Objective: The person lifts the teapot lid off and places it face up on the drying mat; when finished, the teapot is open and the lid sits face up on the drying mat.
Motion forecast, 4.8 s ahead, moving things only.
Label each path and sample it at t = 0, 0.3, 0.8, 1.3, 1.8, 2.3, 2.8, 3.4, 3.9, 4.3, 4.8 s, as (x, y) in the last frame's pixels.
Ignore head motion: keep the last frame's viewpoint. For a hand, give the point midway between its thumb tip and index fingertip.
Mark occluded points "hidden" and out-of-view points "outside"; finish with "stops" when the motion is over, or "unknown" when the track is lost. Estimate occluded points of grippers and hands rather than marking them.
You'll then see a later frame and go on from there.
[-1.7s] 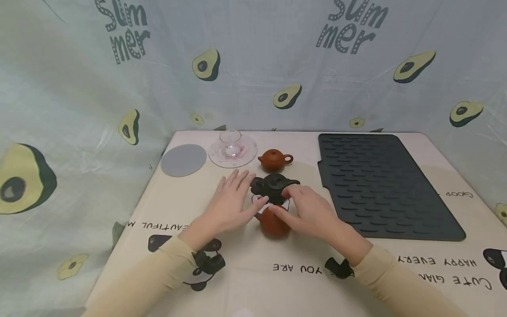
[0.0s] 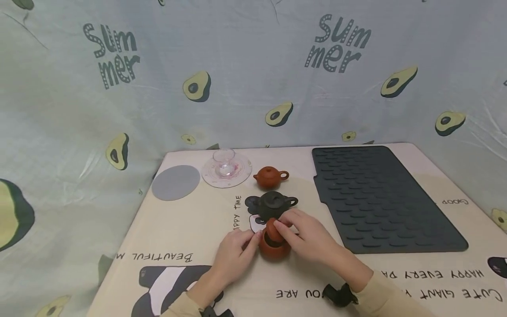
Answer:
reddish-brown clay teapot lid: (273, 230) (282, 222) (295, 213) (301, 213) (305, 214) (304, 215) (311, 211) (327, 208) (338, 205) (348, 202) (362, 197)
right hand: (274, 229) (283, 219) (293, 206) (304, 205) (309, 207) (307, 208) (312, 204) (316, 205) (324, 204) (339, 201) (353, 196)

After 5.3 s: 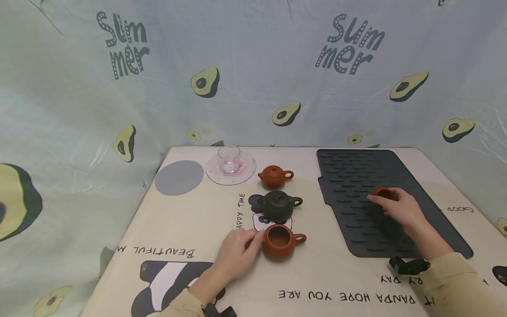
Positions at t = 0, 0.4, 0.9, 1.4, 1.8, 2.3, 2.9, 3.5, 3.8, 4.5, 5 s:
reddish-brown clay teapot lid: (383, 194) (392, 189) (414, 185) (420, 189) stops
left hand: (257, 240) (256, 240) (257, 241) (256, 242) (256, 242) (256, 241) (254, 240) (250, 219) (253, 207) (256, 203) (257, 202)
right hand: (376, 193) (389, 190) (412, 187) (418, 190) (415, 188) (413, 181) (361, 173) (297, 183) (277, 195) (274, 198) (274, 199)

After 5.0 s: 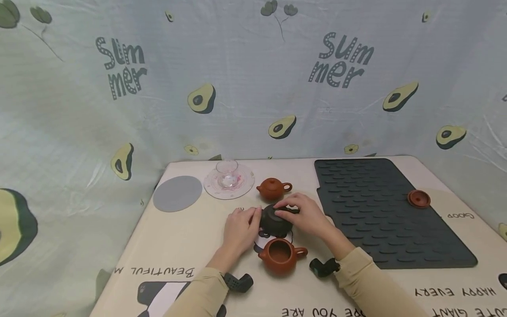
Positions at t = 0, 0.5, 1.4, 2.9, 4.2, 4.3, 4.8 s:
dark green teapot lid: (276, 211) (276, 211) (277, 204) (293, 190) (303, 183) (304, 182) (311, 181)
right hand: (273, 211) (273, 210) (278, 201) (293, 184) (306, 177) stops

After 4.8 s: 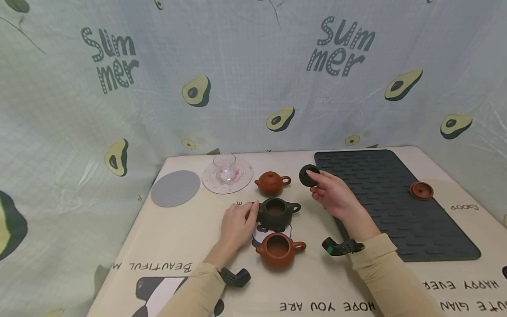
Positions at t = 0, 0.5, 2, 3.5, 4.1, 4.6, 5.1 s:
dark green teapot lid: (309, 175) (318, 175) (346, 176) (375, 188) stops
right hand: (308, 172) (309, 176) (341, 172) (372, 186) (372, 186) (371, 184) (360, 173)

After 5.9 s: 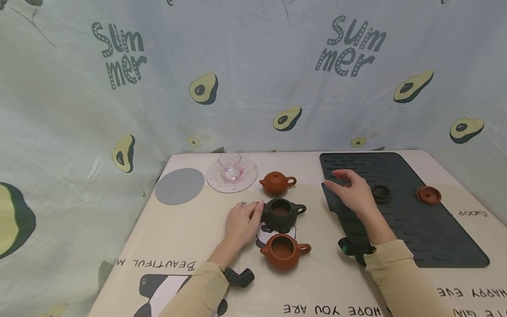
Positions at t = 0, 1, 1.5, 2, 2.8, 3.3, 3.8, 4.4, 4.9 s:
reddish-brown clay teapot lid: (275, 177) (275, 177) (272, 179) (272, 179) (276, 178) (294, 183) (304, 181) (311, 180) (323, 177)
left hand: (258, 208) (252, 190) (255, 184) stops
right hand: (328, 178) (291, 177) (273, 176) (268, 177) (273, 175) (294, 177) (303, 177) (311, 176) (326, 171)

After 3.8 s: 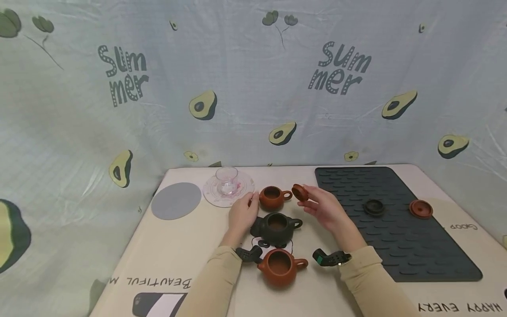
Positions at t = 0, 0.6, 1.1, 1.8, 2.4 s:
reddish-brown clay teapot lid: (300, 192) (307, 191) (319, 188) (333, 188) (340, 191)
right hand: (299, 188) (307, 187) (321, 182) (333, 183) (331, 188)

